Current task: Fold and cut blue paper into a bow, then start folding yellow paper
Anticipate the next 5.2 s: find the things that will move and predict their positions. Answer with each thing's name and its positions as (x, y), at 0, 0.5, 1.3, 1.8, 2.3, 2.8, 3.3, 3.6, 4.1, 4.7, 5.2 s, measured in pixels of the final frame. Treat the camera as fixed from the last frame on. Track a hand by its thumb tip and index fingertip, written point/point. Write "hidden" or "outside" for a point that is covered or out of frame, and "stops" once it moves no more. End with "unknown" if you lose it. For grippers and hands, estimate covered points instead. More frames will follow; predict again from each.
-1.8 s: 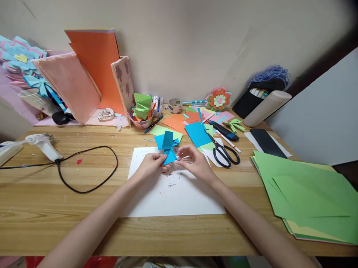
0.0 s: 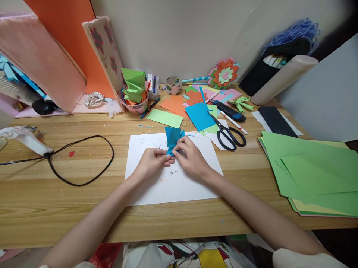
folded blue paper bow: (173, 139) (171, 136) (167, 139) (167, 141) (167, 141) (166, 142) (167, 140) stops
left hand: (178, 155)/(175, 156) (177, 152)/(175, 153) (176, 151)/(175, 155) (175, 154)/(176, 159) (177, 153)/(177, 158) (179, 154)/(177, 159) (179, 158)/(176, 160) (179, 162)/(177, 157) (177, 153)/(175, 158) (173, 152)/(170, 165) (174, 151)/(168, 162)
right hand: (175, 151)/(173, 154) (173, 148)/(178, 148) (177, 150)/(178, 146) (177, 151)/(178, 152) (176, 150)/(177, 148) (175, 151)/(177, 156) (175, 150)/(177, 155) (176, 148)/(179, 154) (176, 149)/(179, 151) (174, 153)/(177, 158) (171, 155)/(174, 158)

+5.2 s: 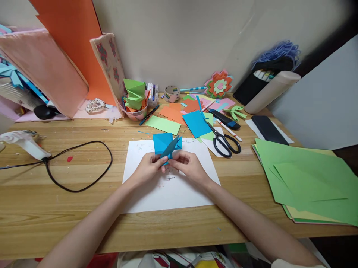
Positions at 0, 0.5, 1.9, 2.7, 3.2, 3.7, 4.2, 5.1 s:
folded blue paper bow: (167, 146) (169, 149) (175, 165) (186, 134) (194, 126) (185, 112) (179, 108) (181, 115)
black-handled scissors: (222, 140) (222, 140) (222, 140) (222, 140) (222, 140) (215, 138) (207, 147) (199, 154)
left hand: (172, 157)/(165, 168) (171, 161)/(166, 172) (173, 158)/(172, 164) (190, 135)/(186, 143) (197, 130)/(187, 137) (191, 118)/(179, 124) (185, 110)/(178, 115) (186, 118)/(180, 124)
right hand: (169, 161)/(172, 164) (184, 149)/(180, 141) (179, 154)/(179, 155) (194, 141)/(196, 145) (196, 141)/(198, 141) (219, 144)/(221, 138) (218, 133)/(197, 148) (204, 148)/(189, 159)

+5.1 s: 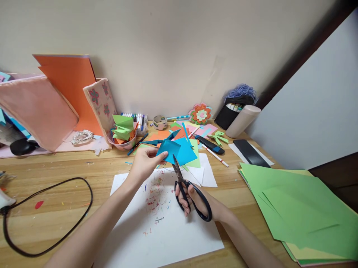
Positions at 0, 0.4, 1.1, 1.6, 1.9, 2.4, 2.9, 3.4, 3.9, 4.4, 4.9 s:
folded blue paper bow: (166, 149) (166, 150) (165, 149) (168, 152) (168, 152) (171, 154) (174, 157) (175, 159) (176, 162) (176, 162) (168, 151)
left hand: (171, 152)/(167, 158) (172, 153)/(167, 158) (170, 152)/(166, 157) (174, 156)/(171, 156) (175, 158)/(172, 157) (176, 156)/(171, 158) (176, 156)/(169, 162) (179, 159)/(171, 166) (181, 162)/(172, 167) (181, 160)/(174, 166) (169, 150)/(165, 156)
right hand: (189, 185)/(178, 196) (188, 185)/(178, 196) (176, 187)/(179, 194) (179, 190)/(178, 196) (181, 190)/(177, 197) (179, 190)/(180, 195) (182, 190)/(178, 197) (183, 189)/(177, 196) (183, 189)/(177, 196) (180, 187)/(177, 195) (187, 184)/(180, 193)

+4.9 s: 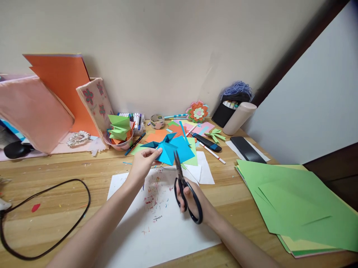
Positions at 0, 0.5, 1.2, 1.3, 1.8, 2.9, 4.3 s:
folded blue paper bow: (165, 150) (157, 170) (165, 181) (165, 181) (164, 184) (162, 184) (161, 185)
black-handled scissors: (184, 190) (198, 164) (202, 168) stops
left hand: (166, 149)/(162, 155) (156, 167)/(152, 174) (161, 182)/(159, 186) (161, 182)/(159, 186) (166, 182)/(166, 185) (165, 181)/(164, 189) (165, 180)/(163, 189)
right hand: (184, 182)/(178, 191) (196, 165)/(197, 166) (172, 180)/(172, 172) (173, 179)/(174, 176) (173, 178)/(174, 181) (173, 183)/(173, 179) (172, 180)/(170, 179)

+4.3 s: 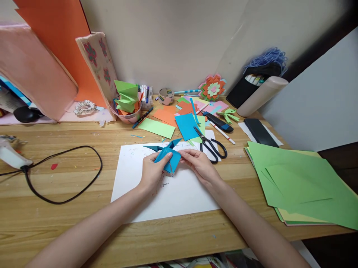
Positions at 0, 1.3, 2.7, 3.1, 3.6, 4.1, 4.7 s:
left hand: (172, 152)/(170, 160) (171, 150)/(168, 159) (173, 152)/(168, 159) (175, 152)/(171, 156) (176, 154)/(171, 158) (179, 156)/(171, 164) (179, 158)/(169, 166)
right hand: (180, 153)/(178, 152) (176, 157)/(175, 155) (175, 162)/(173, 165) (175, 158)/(176, 161) (174, 159)/(179, 162) (177, 165)/(177, 166) (176, 166)/(178, 168)

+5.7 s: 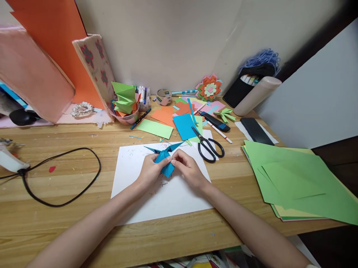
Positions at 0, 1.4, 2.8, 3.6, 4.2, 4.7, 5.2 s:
folded blue paper bow: (166, 159) (168, 156) (179, 153) (182, 152) (182, 152) (184, 156) (186, 155)
left hand: (174, 156)/(165, 164) (172, 150)/(173, 154) (185, 149)/(172, 156) (188, 147)/(186, 151) (190, 148)/(188, 152) (191, 151)/(190, 153) (193, 151)/(192, 152)
right hand: (172, 159)/(175, 163) (175, 155)/(176, 160) (187, 156)/(184, 149) (188, 151)/(187, 151) (188, 152)/(184, 153) (190, 157)/(186, 156) (191, 153)/(187, 153)

